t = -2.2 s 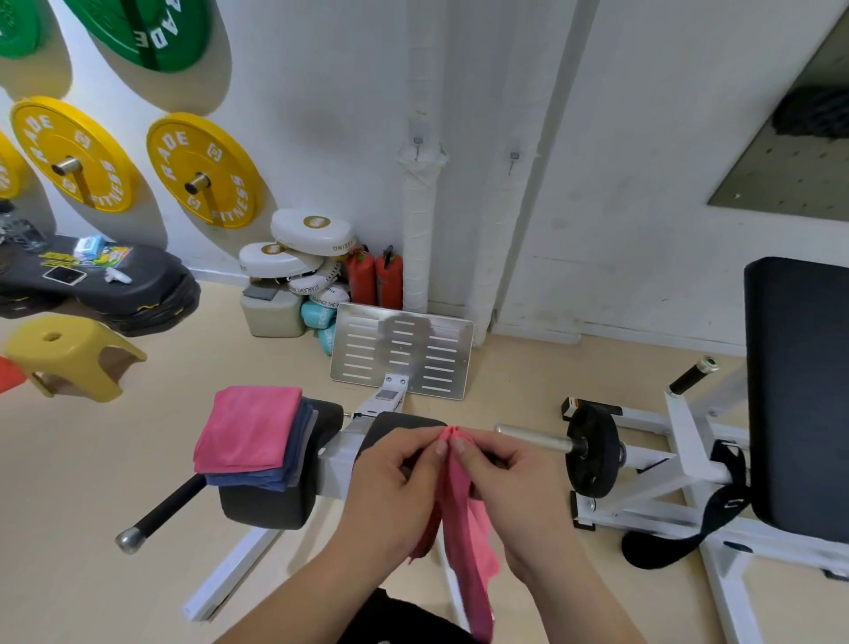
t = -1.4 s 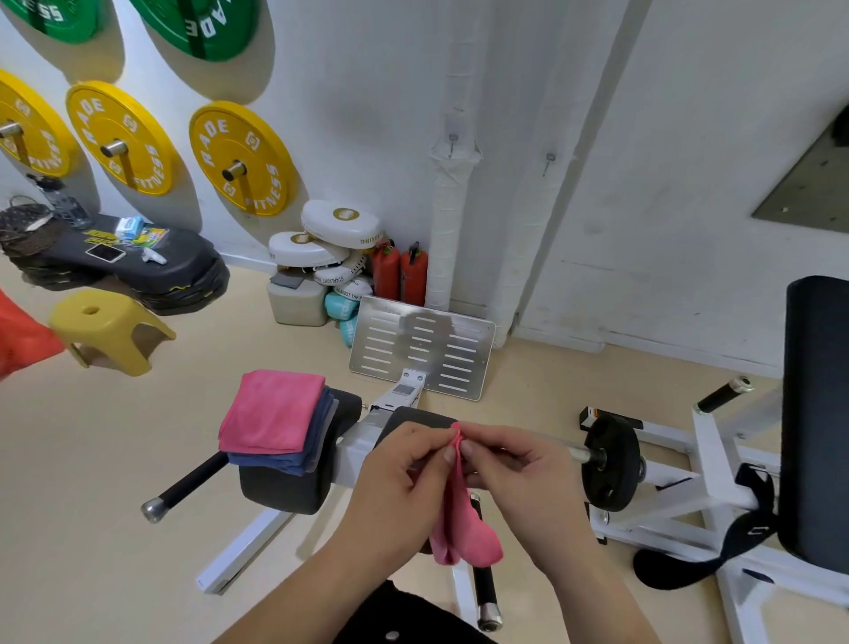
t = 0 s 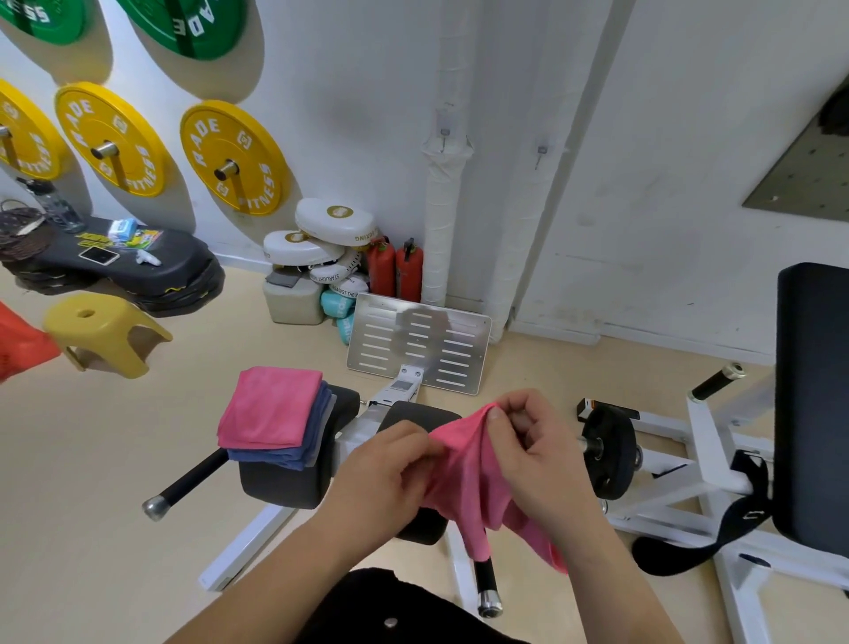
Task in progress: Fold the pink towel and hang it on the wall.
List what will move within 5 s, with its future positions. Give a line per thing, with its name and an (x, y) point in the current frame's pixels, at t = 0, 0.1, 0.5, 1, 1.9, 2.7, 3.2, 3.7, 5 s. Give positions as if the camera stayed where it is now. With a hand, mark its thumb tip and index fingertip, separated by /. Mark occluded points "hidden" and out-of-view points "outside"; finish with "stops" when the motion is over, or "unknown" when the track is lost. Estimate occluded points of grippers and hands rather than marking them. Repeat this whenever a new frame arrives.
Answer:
pink towel: (475, 475) (474, 480) (491, 495) (503, 455) (478, 444) (417, 415) (415, 429) (423, 456) (402, 444)
left hand: (427, 465)/(444, 459) (449, 468)/(461, 454) (452, 485)/(450, 488) (421, 472)/(425, 475) (375, 396)/(375, 375) (366, 357)/(372, 356) (363, 390)/(371, 389) (359, 462)/(364, 466) (360, 467)/(368, 451)
right hand: (494, 412)/(490, 417) (483, 416)/(478, 419) (512, 408)/(508, 413) (568, 375)/(562, 378) (598, 391)/(592, 397) (512, 384)/(511, 388) (510, 442)/(496, 431) (484, 512)/(476, 511) (407, 469)/(420, 461)

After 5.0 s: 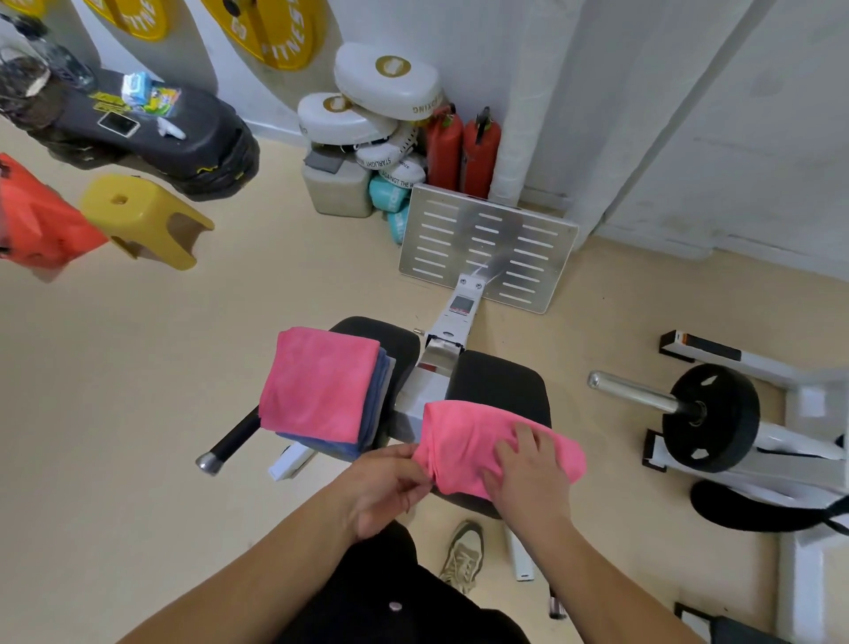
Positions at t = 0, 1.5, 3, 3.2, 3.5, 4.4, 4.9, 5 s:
pink towel: (480, 445) (484, 448) (462, 502) (424, 512) (345, 377) (7, 451) outside outside
left hand: (430, 483)/(439, 459) (430, 430)/(436, 409) (404, 433)/(408, 434) (433, 450)/(449, 453) (368, 441)/(392, 419) outside outside outside
right hand: (484, 469)/(497, 455) (517, 455)/(501, 444) (520, 463)/(519, 458) (441, 443)/(418, 445) (374, 376)/(361, 391) (58, 442)/(86, 303) outside outside

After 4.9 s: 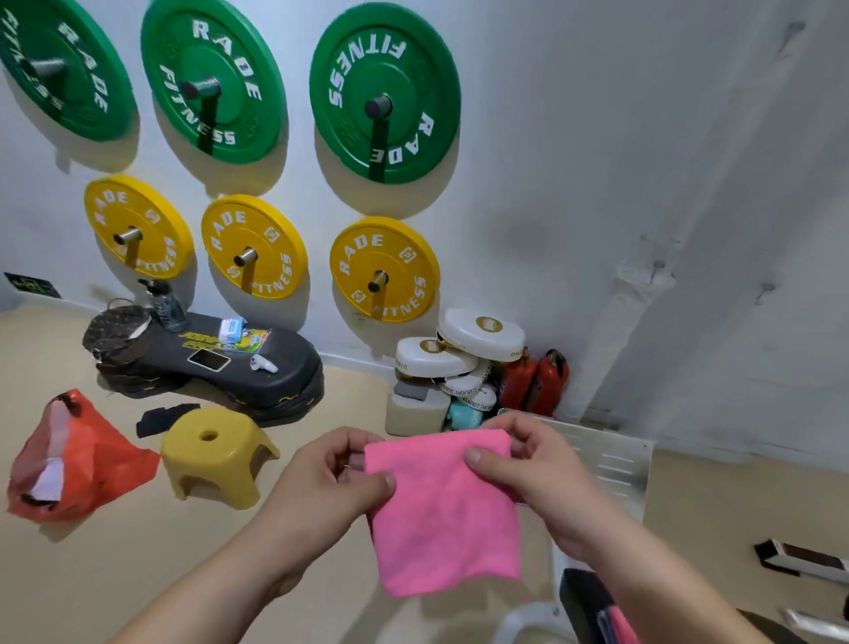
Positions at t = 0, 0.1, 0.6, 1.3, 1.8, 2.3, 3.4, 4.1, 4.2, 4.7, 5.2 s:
pink towel: (442, 509) (396, 452) (536, 252) outside outside outside outside outside outside outside outside
left hand: (392, 486)/(390, 459) (352, 430)/(356, 407) (506, 219)/(517, 205) outside outside outside outside outside outside outside outside
right hand: (469, 460)/(478, 442) (438, 424)/(441, 404) (585, 235)/(585, 222) outside outside outside outside outside outside outside outside

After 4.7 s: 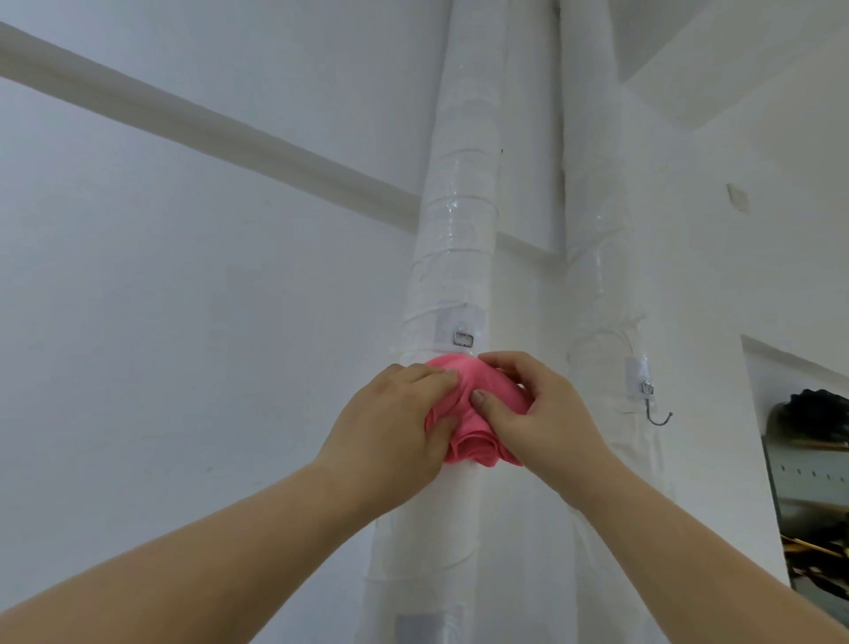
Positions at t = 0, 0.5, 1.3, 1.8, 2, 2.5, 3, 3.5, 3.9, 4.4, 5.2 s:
left hand: (454, 413)/(459, 374) (451, 390)/(456, 354) outside unknown
right hand: (476, 395)/(478, 361) (499, 373)/(496, 362) outside unknown

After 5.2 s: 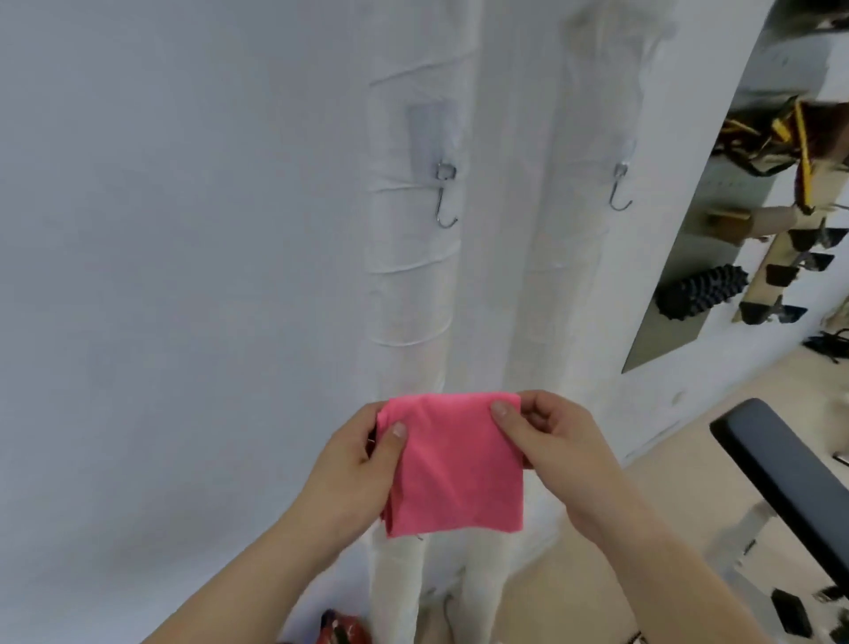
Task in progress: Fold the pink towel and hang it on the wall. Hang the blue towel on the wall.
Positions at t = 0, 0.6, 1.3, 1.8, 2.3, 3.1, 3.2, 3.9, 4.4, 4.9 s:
pink towel: (451, 462) (463, 224) (464, 266) (463, 270) (471, 270) (460, 270) (466, 267) (456, 265) stops
left hand: (396, 419)/(415, 409) (403, 178)/(410, 178) (423, 226)/(445, 215) (464, 248)/(458, 210) (460, 242)/(453, 212) (458, 237)/(451, 206) (464, 223)/(451, 200) (445, 449)/(450, 460) outside unknown
right hand: (496, 403)/(492, 414) (514, 148)/(515, 155) (484, 218)/(470, 199) (463, 238)/(450, 217) (475, 244)/(448, 199) (473, 239)/(450, 197) (480, 224)/(459, 188) (544, 414)/(536, 423) outside unknown

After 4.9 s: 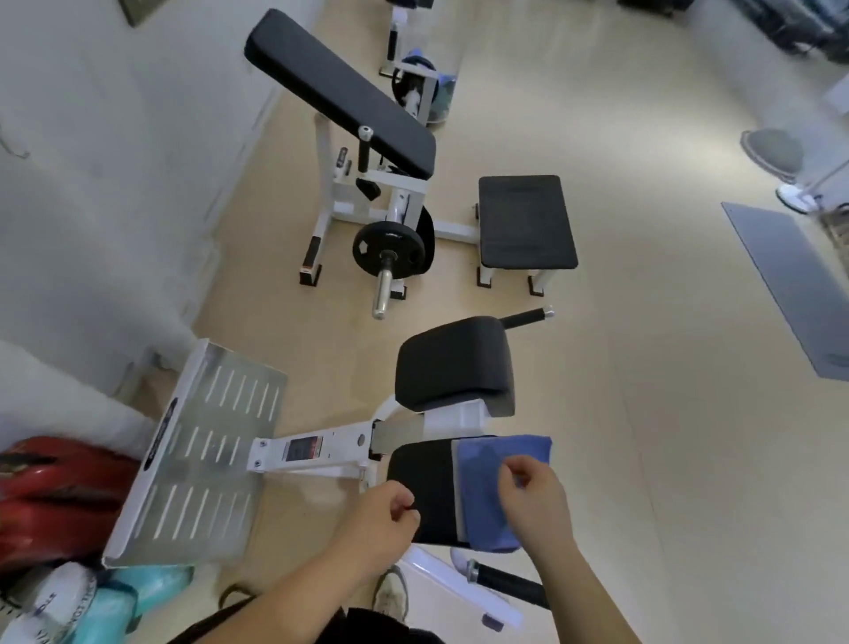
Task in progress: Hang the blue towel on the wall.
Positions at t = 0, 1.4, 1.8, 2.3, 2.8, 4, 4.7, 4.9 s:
blue towel: (491, 489) (370, 467) outside outside outside outside outside outside
left hand: (415, 510)/(419, 498) (312, 480)/(338, 446) outside outside outside outside outside outside
right hand: (507, 471)/(495, 481) (388, 447)/(380, 426) (20, 345)/(38, 336) outside outside outside outside outside

